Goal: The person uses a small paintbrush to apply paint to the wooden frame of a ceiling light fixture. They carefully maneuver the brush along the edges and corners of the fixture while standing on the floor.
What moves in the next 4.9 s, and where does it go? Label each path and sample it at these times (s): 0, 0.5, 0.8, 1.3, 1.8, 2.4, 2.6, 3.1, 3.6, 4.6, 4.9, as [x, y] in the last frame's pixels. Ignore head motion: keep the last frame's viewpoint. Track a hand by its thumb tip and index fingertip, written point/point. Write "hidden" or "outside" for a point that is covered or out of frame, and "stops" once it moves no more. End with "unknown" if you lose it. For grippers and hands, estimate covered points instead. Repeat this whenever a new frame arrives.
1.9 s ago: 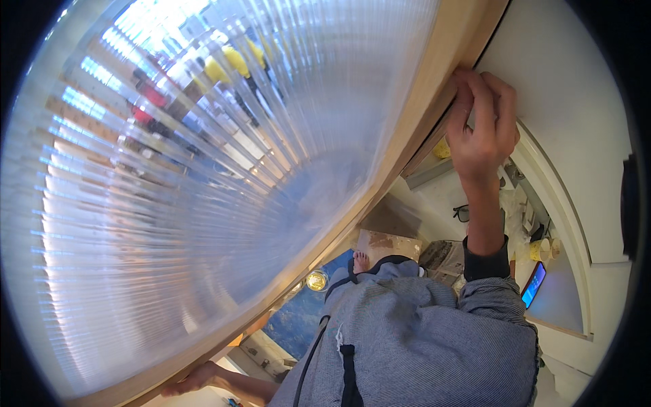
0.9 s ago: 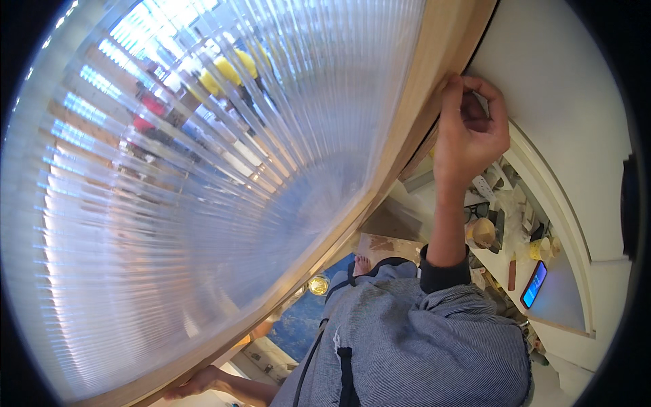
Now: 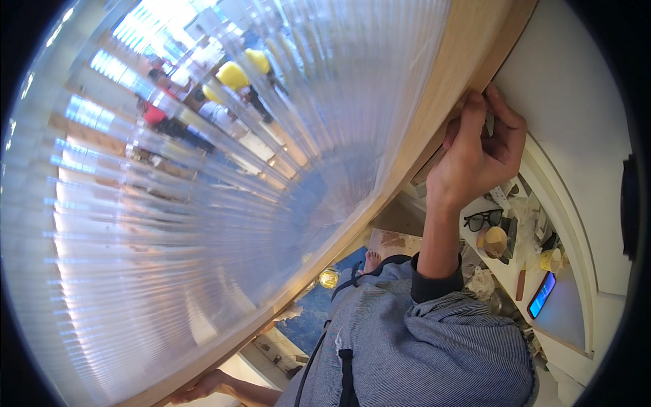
right hand: [475, 95]/[485, 92] [471, 94]/[481, 93] [472, 95]/[485, 94] [463, 92]/[477, 90] [467, 95]/[480, 88] [465, 97]/[479, 88] stops

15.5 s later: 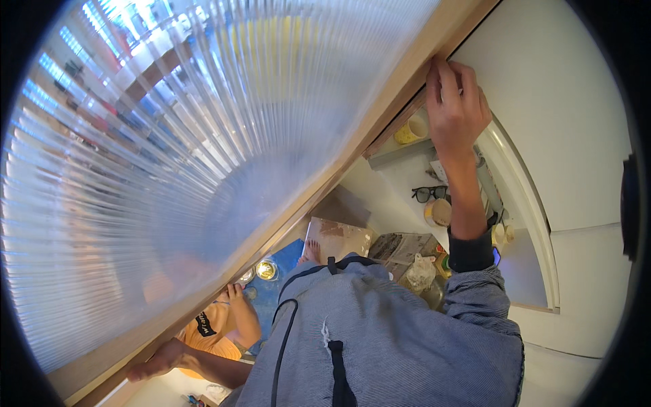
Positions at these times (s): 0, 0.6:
left hand: [131, 378]/[115, 342] [129, 376]/[103, 356]
right hand: [437, 69]/[439, 62] [421, 101]/[422, 99]

